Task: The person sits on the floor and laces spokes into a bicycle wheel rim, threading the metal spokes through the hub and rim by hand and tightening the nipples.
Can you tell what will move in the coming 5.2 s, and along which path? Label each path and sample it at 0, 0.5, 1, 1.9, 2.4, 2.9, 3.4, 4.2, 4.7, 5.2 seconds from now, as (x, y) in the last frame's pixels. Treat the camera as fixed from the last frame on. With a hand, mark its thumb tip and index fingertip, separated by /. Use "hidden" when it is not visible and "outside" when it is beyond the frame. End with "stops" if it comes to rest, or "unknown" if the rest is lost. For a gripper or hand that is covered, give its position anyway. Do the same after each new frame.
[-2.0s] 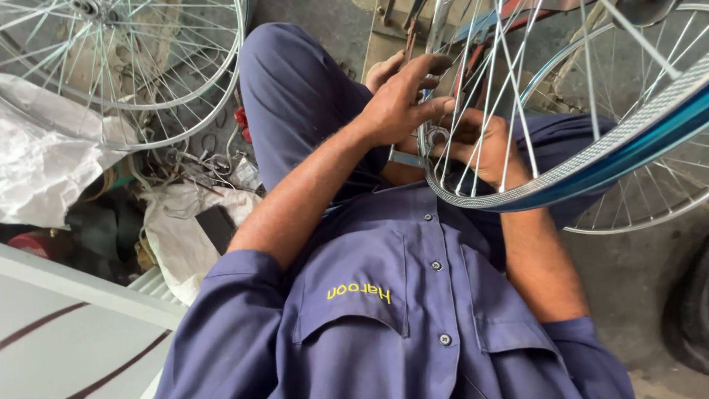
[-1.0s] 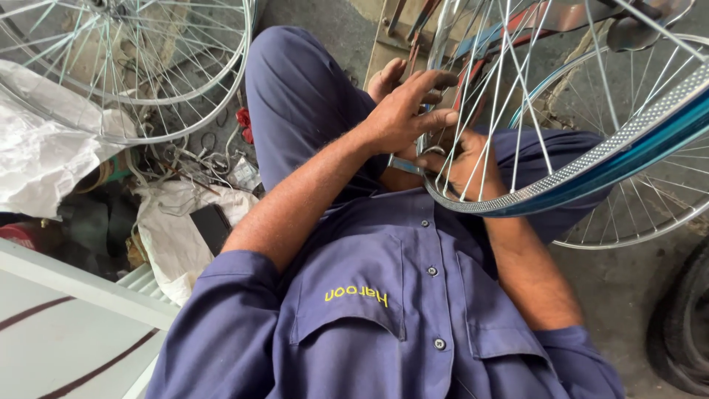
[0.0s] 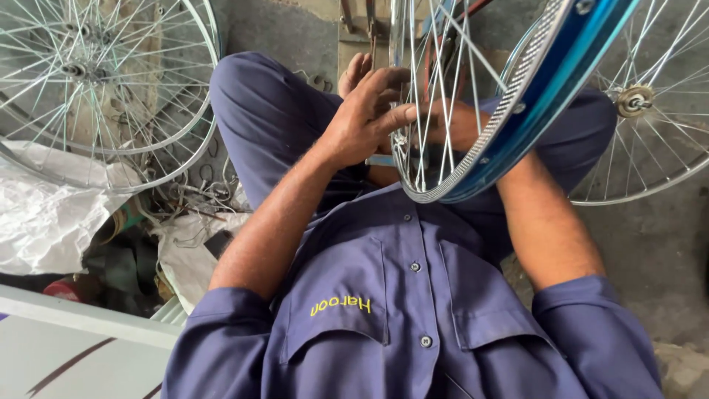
blue-rimmed bicycle wheel: (493, 72) (488, 70) (498, 71) (487, 78) (507, 85) (507, 85) (498, 86) stops
small metal spoke wrench: (401, 139) (396, 140) (399, 139) (452, 107) (466, 110) (457, 113) (449, 118) (458, 106) (450, 107) (449, 103)
left hand: (411, 113)/(408, 74) (406, 117)/(401, 77) (406, 121)/(404, 80) (444, 215)/(427, 157) (398, 191)/(395, 174) (399, 190)/(398, 172) (419, 133)/(397, 66) (400, 199)/(387, 164) (399, 180)/(400, 166) (397, 182)/(397, 166)
right hand: (408, 145)/(394, 117) (401, 132)/(401, 112) (405, 143)/(394, 125) (447, 113)/(445, 101) (467, 112)/(462, 99) (460, 114)/(458, 102) (454, 120)/(457, 104) (451, 108)/(451, 96) (453, 103)/(454, 93) (454, 103)/(453, 90)

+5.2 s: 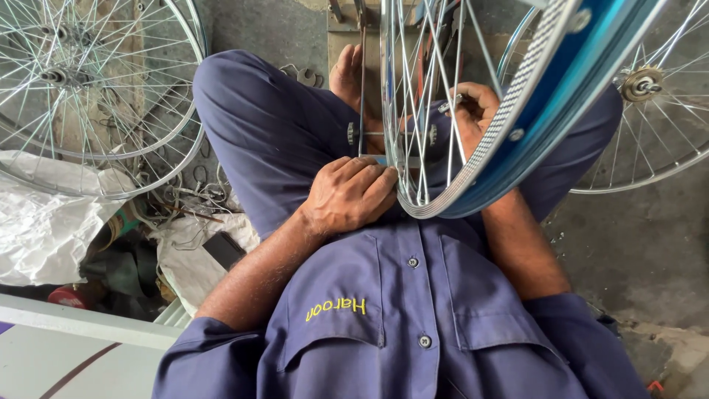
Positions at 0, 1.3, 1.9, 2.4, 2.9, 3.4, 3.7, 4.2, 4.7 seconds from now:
blue-rimmed bicycle wheel: (498, 83) (519, 38) (501, 79) (518, 86) (502, 92) (509, 92) (496, 80) stops
small metal spoke wrench: (450, 104) (377, 126) (401, 119) (403, 123) (429, 99) (461, 99) (457, 99) (460, 96) (455, 100)
left hand: (393, 184)/(394, 169) (422, 200)/(413, 181) (409, 200)/(411, 178) (413, 201)/(415, 181) (438, 204)/(427, 114) (479, 135)/(497, 68) (368, 134)/(375, 125) (347, 140)/(351, 136) (349, 140)/(353, 138)
right hand: (455, 104)/(454, 90) (411, 128)/(411, 100) (396, 129)/(412, 104) (407, 128)/(399, 111) (429, 107)/(437, 88) (468, 101)/(467, 85) (455, 103)/(464, 87) stops

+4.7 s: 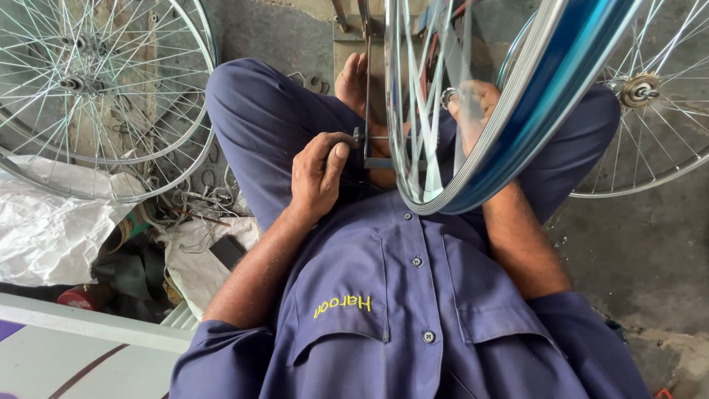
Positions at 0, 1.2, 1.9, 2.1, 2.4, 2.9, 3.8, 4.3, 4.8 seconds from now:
blue-rimmed bicycle wheel: (493, 78) (493, 78) (493, 78) (493, 78) (493, 78) (493, 78) (525, 85) (356, 24) (356, 24)
left hand: (346, 143)/(350, 140) (366, 157)/(364, 143) (358, 155)/(356, 138) (357, 137)/(351, 130) (361, 137)/(350, 124) (358, 135)/(356, 131) (464, 207)/(499, 132) (336, 164)/(334, 142) (352, 170)/(351, 161)
right hand: (454, 100)/(463, 83) (453, 99)/(462, 84) (434, 88)/(439, 74) (439, 96)/(441, 89) (434, 148)/(432, 143) (431, 161)/(429, 149) (393, 179)/(424, 126) (395, 178)/(423, 128) (392, 177)/(421, 132)

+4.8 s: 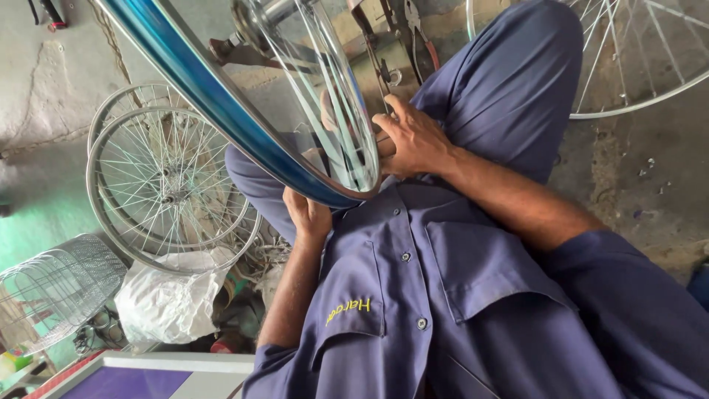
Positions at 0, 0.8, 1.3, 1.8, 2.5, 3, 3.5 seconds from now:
blue-rimmed bicycle wheel: (266, 67) (255, 76) (217, 44) stops
left hand: (314, 179)/(321, 171) (373, 247)/(313, 242) (176, 47)/(152, 39) (187, 46)/(158, 40) (175, 34)/(158, 35) (173, 37)/(153, 36) (165, 39)/(148, 39)
right hand: (369, 166)/(377, 115) outside outside outside outside outside outside

